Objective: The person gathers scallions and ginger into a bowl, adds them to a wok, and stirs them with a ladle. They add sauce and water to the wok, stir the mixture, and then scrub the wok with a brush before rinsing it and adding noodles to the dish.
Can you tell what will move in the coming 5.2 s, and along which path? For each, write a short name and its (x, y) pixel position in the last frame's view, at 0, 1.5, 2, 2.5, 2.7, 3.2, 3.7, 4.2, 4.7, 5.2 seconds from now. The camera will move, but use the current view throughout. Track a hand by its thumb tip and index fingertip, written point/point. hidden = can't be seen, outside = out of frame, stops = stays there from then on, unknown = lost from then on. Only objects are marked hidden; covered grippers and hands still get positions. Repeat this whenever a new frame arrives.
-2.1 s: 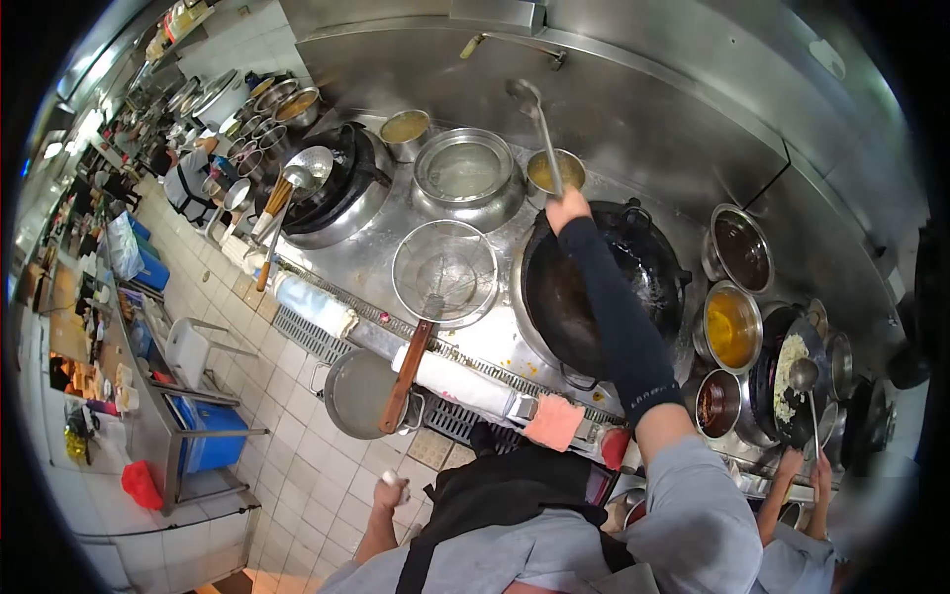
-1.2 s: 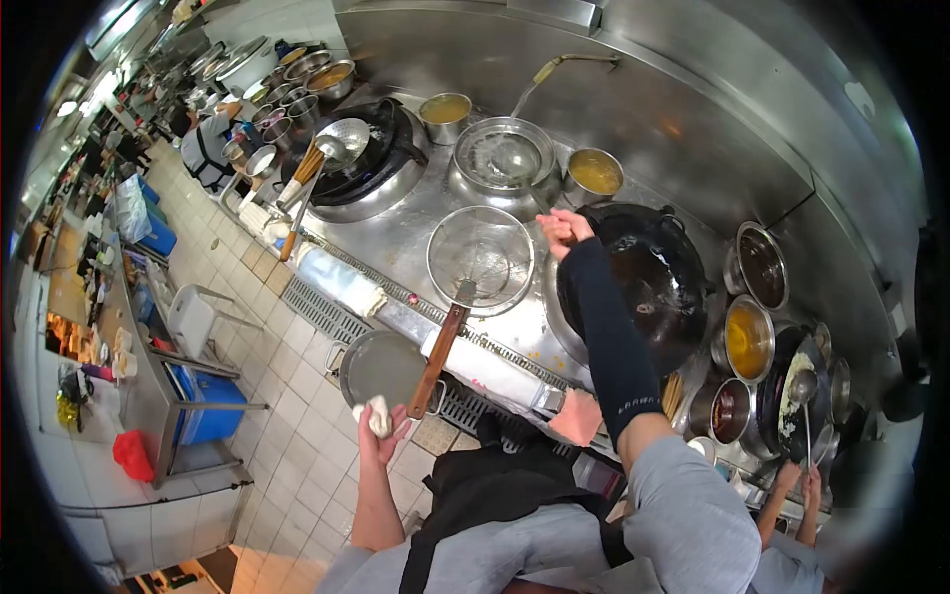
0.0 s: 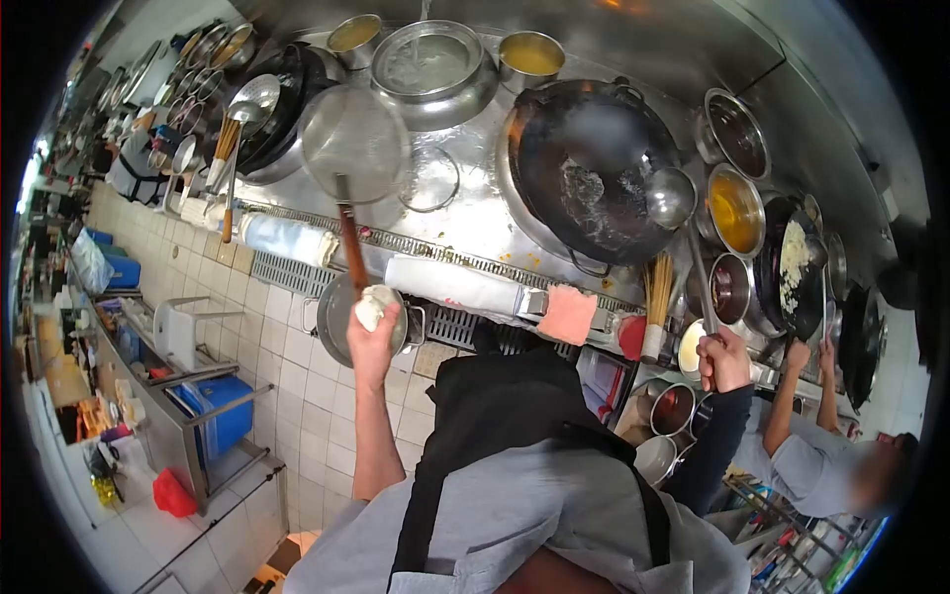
long steel ladle: (695, 252) (429, 89) (497, 83) (447, 84) (466, 70) (482, 47) (487, 78) (631, 159) (636, 243) (575, 196)
mesh strainer with wooden handle: (343, 189) (439, 237) (360, 205) (375, 214) (387, 218) (365, 196) (358, 179) (435, 216) stops
bamboo wok brush: (658, 304) (658, 304) (658, 304) (658, 304) (658, 304) (658, 304) (658, 304) (658, 304) (658, 304) (684, 308)
wadded white cloth: (374, 306) (425, 349) (386, 308) (400, 322) (409, 330) (392, 318) (387, 321) (409, 328) (514, 295) (555, 278)
left hand: (394, 306)/(383, 298) (430, 346)/(438, 342) (403, 309)/(393, 307) (418, 323)/(408, 318) (427, 332)/(415, 326) (411, 323)/(394, 310) (405, 320)/(392, 310) (415, 324)/(418, 322) (509, 275)/(526, 277) (569, 293)/(543, 265)
right hand: (705, 337)/(703, 339) (447, 86)/(443, 96) (540, 120)/(547, 124) (462, 89)/(459, 96) (500, 69)/(490, 80) (497, 72)/(500, 85) (523, 96)/(514, 105) (674, 209)/(659, 214) (609, 305)/(609, 308) (642, 335)/(666, 324)

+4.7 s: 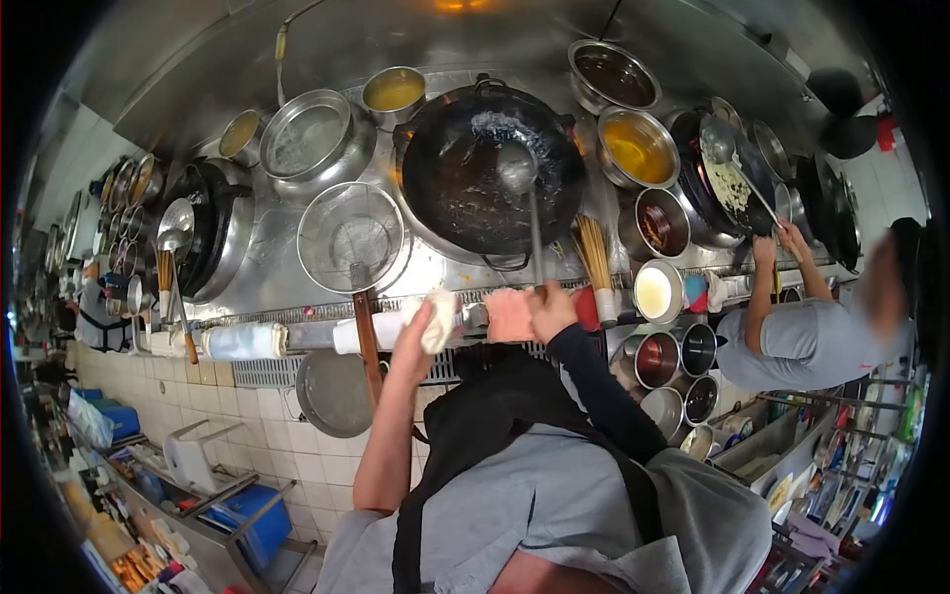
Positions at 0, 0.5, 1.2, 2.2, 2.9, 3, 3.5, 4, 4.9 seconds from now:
long steel ladle: (534, 223) (445, 208) (499, 254) (494, 241) (446, 288) (452, 292) (463, 209) (362, 277) (385, 310)
bamboo wok brush: (597, 264) (603, 263) (544, 222) (505, 188) (533, 192) (535, 180) (496, 154) (465, 141) (481, 147)
wadded white cloth: (435, 319) (466, 289) (482, 284) (478, 266) (453, 373) (457, 375) (474, 268) (408, 329) (456, 359)
left hand: (421, 304)/(441, 299) (485, 297)/(452, 282) (461, 267)/(498, 270) (453, 250)/(488, 256) (469, 383)/(444, 370) (476, 385)/(451, 372) (490, 286)/(458, 267) (429, 327)/(399, 326) (477, 359)/(452, 353)
right hand: (531, 292)/(536, 294) (592, 303)/(613, 283) (580, 237)/(568, 204) (547, 192)/(539, 182) (555, 229)/(553, 205) (563, 225)/(561, 207) (527, 197)/(527, 170) (487, 161)/(488, 161) (500, 159)/(503, 158)

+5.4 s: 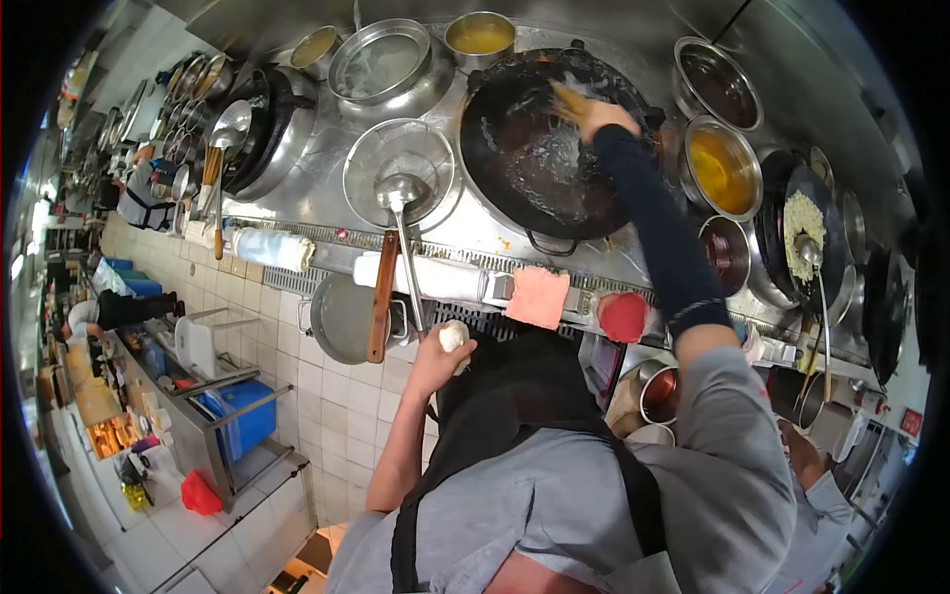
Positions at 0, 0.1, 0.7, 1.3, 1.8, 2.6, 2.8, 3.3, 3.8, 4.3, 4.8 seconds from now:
bamboo wok brush: (573, 105) (545, 121) (515, 154) (528, 143) (504, 145) (523, 182) (591, 145) (605, 217) (575, 186) (549, 212) (650, 268)
wadded white cloth: (453, 336) (470, 332) (574, 270) (570, 272) (461, 338) (507, 278) (539, 255) (527, 238) (534, 271) (491, 284) (528, 235)
left hand: (474, 345)/(456, 330) (488, 342)/(468, 323) (565, 280)/(572, 253) (569, 282)/(567, 249) (482, 339)/(470, 326) (498, 251)/(520, 267) (529, 231)/(541, 245) (544, 235)/(541, 233) (535, 245)/(537, 256) (489, 255)/(502, 268) (545, 235)/(546, 239)
right hand: (588, 124)/(593, 125) (560, 146)/(565, 144) (545, 171)/(548, 170) (553, 174)/(559, 172) (525, 178)/(527, 169) (554, 206)/(558, 200) (604, 168)/(607, 164) (623, 242)/(627, 236) (594, 203)/(596, 193) (576, 251)/(575, 248) (646, 291)/(655, 287)

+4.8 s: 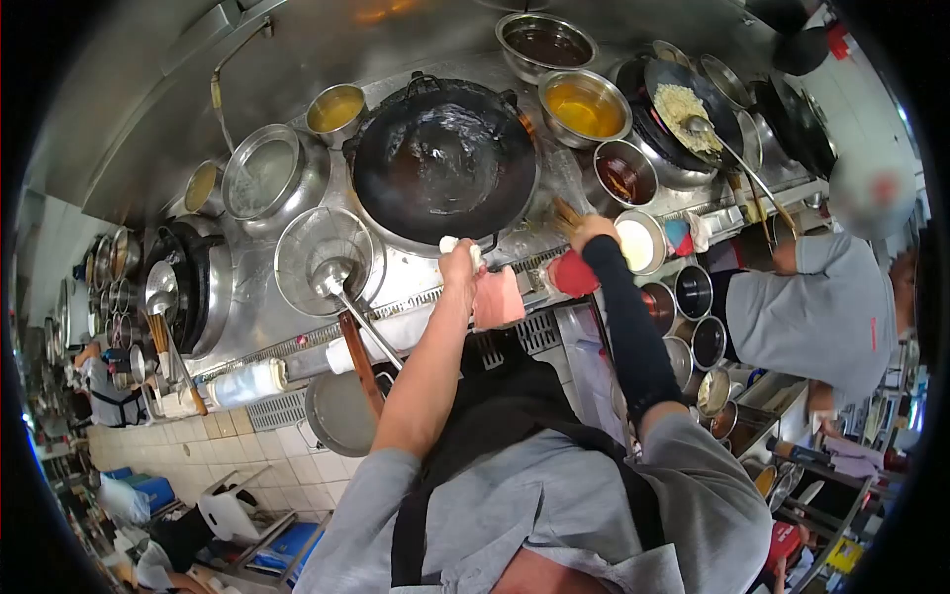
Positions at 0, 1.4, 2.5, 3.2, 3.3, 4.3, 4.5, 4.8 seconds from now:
long steel ladle: (364, 322) (364, 322) (364, 322) (371, 323) (367, 313) (299, 180) stops
black wok: (447, 166) (500, 145) (447, 162) stops
wadded white cloth: (456, 248) (458, 213) (453, 247) (298, 395) (304, 419) (399, 497) (396, 489) (404, 485)
left hand: (469, 241)/(472, 244) (480, 225)/(458, 215) (466, 240)/(464, 247) (307, 384)/(294, 389) (311, 409)/(301, 415) (405, 485)/(406, 492) (401, 479)/(403, 487) (412, 476)/(413, 484)
right hand: (578, 237)/(584, 230) (557, 241)/(566, 220) (545, 288)/(546, 305) (412, 381)/(415, 373) (407, 372)/(411, 367) (332, 234)/(339, 228) (292, 212)/(297, 211) (302, 185)/(300, 196)

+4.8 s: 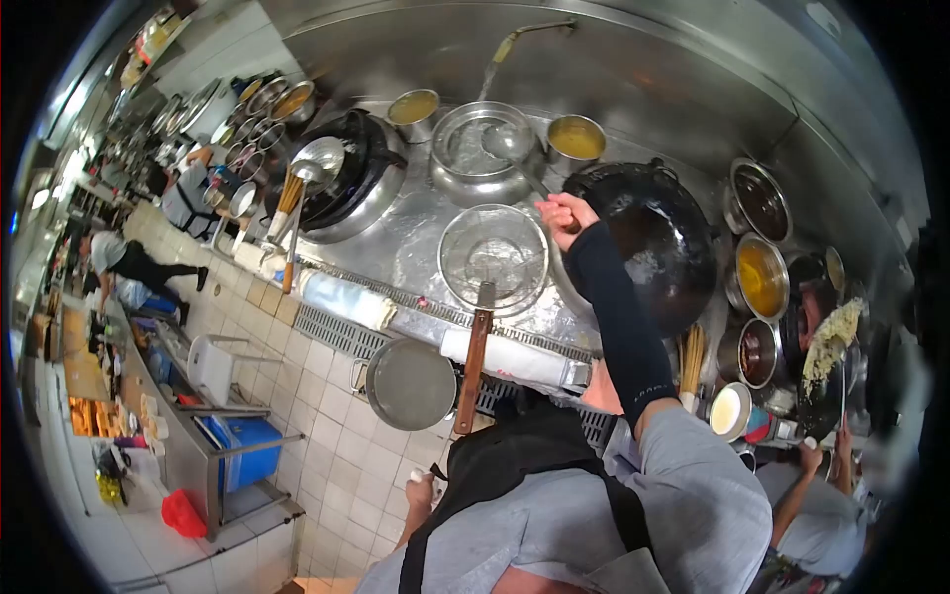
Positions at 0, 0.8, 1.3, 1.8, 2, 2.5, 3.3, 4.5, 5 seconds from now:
long steel ladle: (531, 180) (668, 202) (535, 127) (557, 152) (583, 122) (505, 165) (662, 288) (502, 324) (505, 333)
bamboo wok brush: (690, 364) (690, 364) (690, 364) (690, 364) (690, 364) (690, 364) hidden (713, 369) (612, 236)
wadded white cloth: (417, 477) (414, 437) (422, 479) (427, 485) (415, 463) (427, 473) (408, 352) (513, 391) (651, 351)
left hand: (431, 474)/(424, 480) (429, 437)/(422, 437) (437, 475)/(434, 480) (440, 484)/(437, 490) (429, 460)/(425, 463) (440, 470)/(436, 475) (417, 346)/(422, 343) (528, 394)/(510, 386) (653, 369)/(648, 345)
right hand: (552, 196)/(541, 202) (673, 290)/(681, 281) (546, 172)/(554, 173) (579, 159)/(563, 169) (593, 140)/(582, 149) (518, 167)/(509, 174) (662, 330)/(664, 338) (719, 417)/(722, 396) (641, 262)/(643, 256)

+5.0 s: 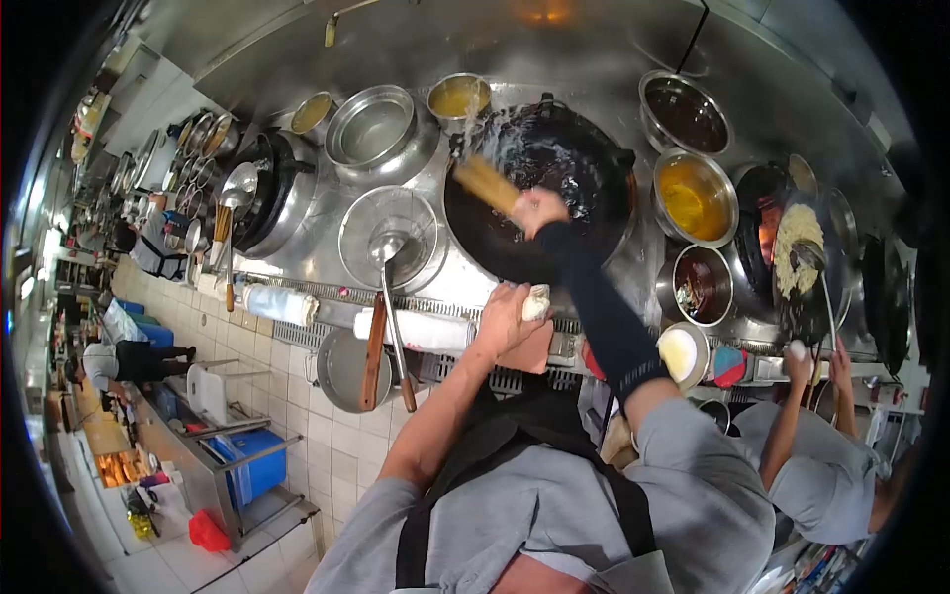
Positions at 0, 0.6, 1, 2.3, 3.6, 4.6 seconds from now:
bamboo wok brush: (491, 187) (520, 151) (544, 199) (501, 214) (621, 336) (605, 315)
black wok: (539, 203) (539, 203) (539, 203) (539, 203) (526, 223) (570, 206)
wadded white cloth: (536, 303) (539, 306) (483, 362) (389, 371) (487, 310) (502, 301)
left hand: (542, 323)/(531, 297) (545, 318)/(533, 288) (500, 371)/(485, 355) (403, 381)/(394, 369) (504, 311)/(505, 309) (513, 313)/(493, 284)
right hand: (517, 208)/(523, 201) (525, 193)/(531, 188) (558, 210)/(565, 204) (526, 227)/(533, 221) (626, 376)/(638, 359) (613, 310)/(609, 311)

